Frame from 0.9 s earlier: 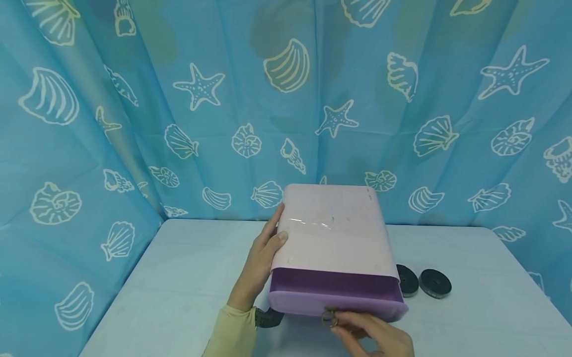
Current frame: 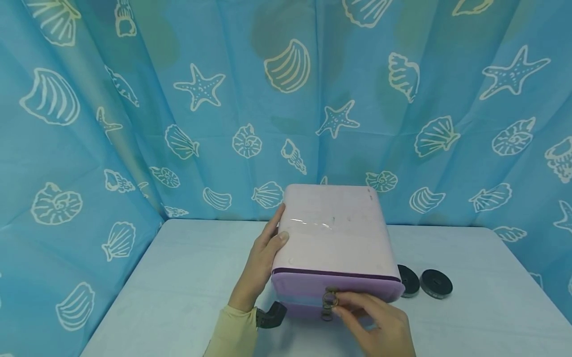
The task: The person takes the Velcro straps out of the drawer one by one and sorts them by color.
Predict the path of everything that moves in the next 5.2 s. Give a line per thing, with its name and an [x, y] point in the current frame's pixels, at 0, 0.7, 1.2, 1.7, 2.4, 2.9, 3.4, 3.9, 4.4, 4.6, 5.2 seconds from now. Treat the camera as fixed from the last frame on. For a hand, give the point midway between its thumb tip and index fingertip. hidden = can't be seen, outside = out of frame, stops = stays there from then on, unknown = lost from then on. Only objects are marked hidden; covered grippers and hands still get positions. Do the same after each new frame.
blue plastic drawer: [317, 301] [317, 301] [317, 301] [317, 301] [332, 297] [333, 296] [332, 297] [331, 298] [330, 299] [330, 299] [332, 303]
right hand: [337, 300] [338, 288] [343, 294] [341, 303] [335, 305] [332, 305] [332, 302] [332, 302] [333, 303] [333, 304] [332, 310]

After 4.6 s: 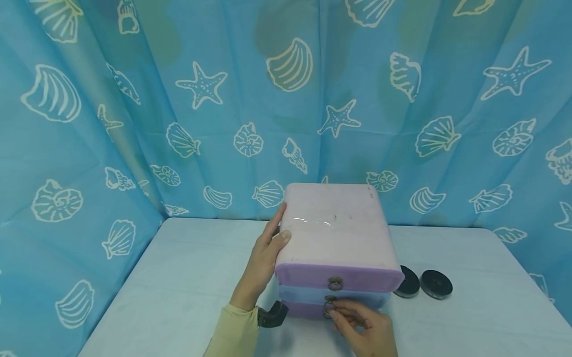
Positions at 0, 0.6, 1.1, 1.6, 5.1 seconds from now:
blue plastic drawer: [333, 296] [333, 301] [333, 300] [334, 301] [334, 324]
right hand: [333, 303] [332, 309] [332, 308] [332, 309] [348, 351]

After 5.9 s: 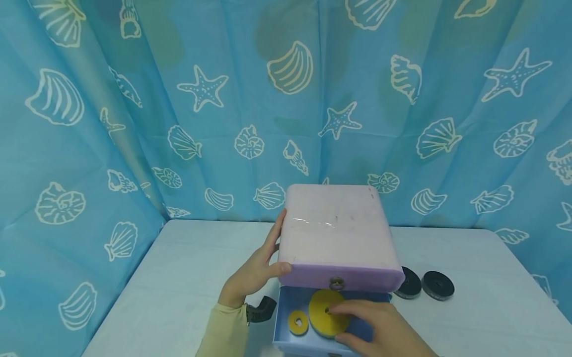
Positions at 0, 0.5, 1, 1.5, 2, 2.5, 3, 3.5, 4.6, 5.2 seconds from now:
large yellow Velcro roll: [329, 312] [329, 312] [329, 313] [328, 317] [326, 317] [325, 323] [331, 326] [344, 329] [388, 331] [409, 323]
right hand: [333, 320] [329, 318] [328, 318] [331, 322] [326, 319] [328, 312] [335, 310] [347, 312] [389, 316] [407, 308]

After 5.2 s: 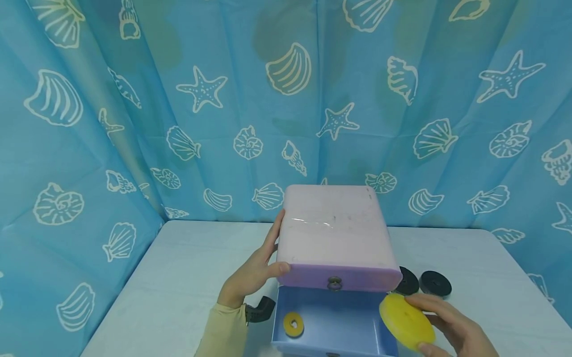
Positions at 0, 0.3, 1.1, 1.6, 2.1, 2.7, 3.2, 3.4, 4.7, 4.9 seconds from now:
large yellow Velcro roll: [407, 322] [413, 316] [417, 304] [413, 302] [410, 308] [408, 313] stops
right hand: [405, 308] [413, 307] [412, 298] [411, 298] [409, 302] [406, 307] [406, 311] [406, 311] [413, 303] [409, 299]

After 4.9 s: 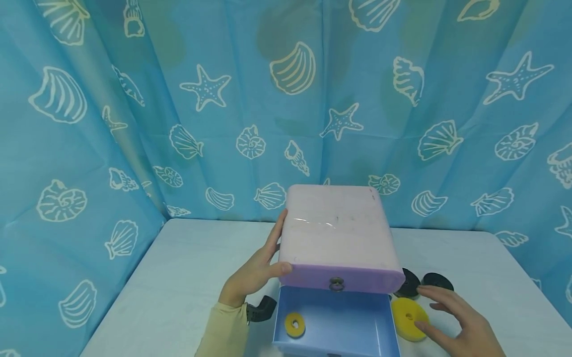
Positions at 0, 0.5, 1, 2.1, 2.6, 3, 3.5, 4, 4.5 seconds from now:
right hand: [411, 302] [386, 307] [354, 314] [310, 307] [300, 314] [297, 320] stops

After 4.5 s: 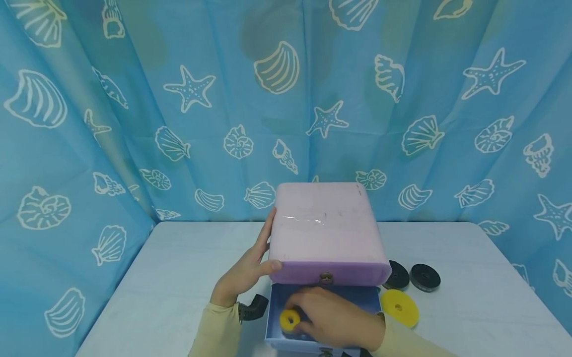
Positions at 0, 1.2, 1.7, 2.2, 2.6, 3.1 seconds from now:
small yellow Velcro roll: [290, 319] [312, 314] [330, 312] [350, 311] [372, 305] [394, 302]
right hand: [291, 317] [314, 310] [331, 309] [350, 305] [370, 301] [390, 297]

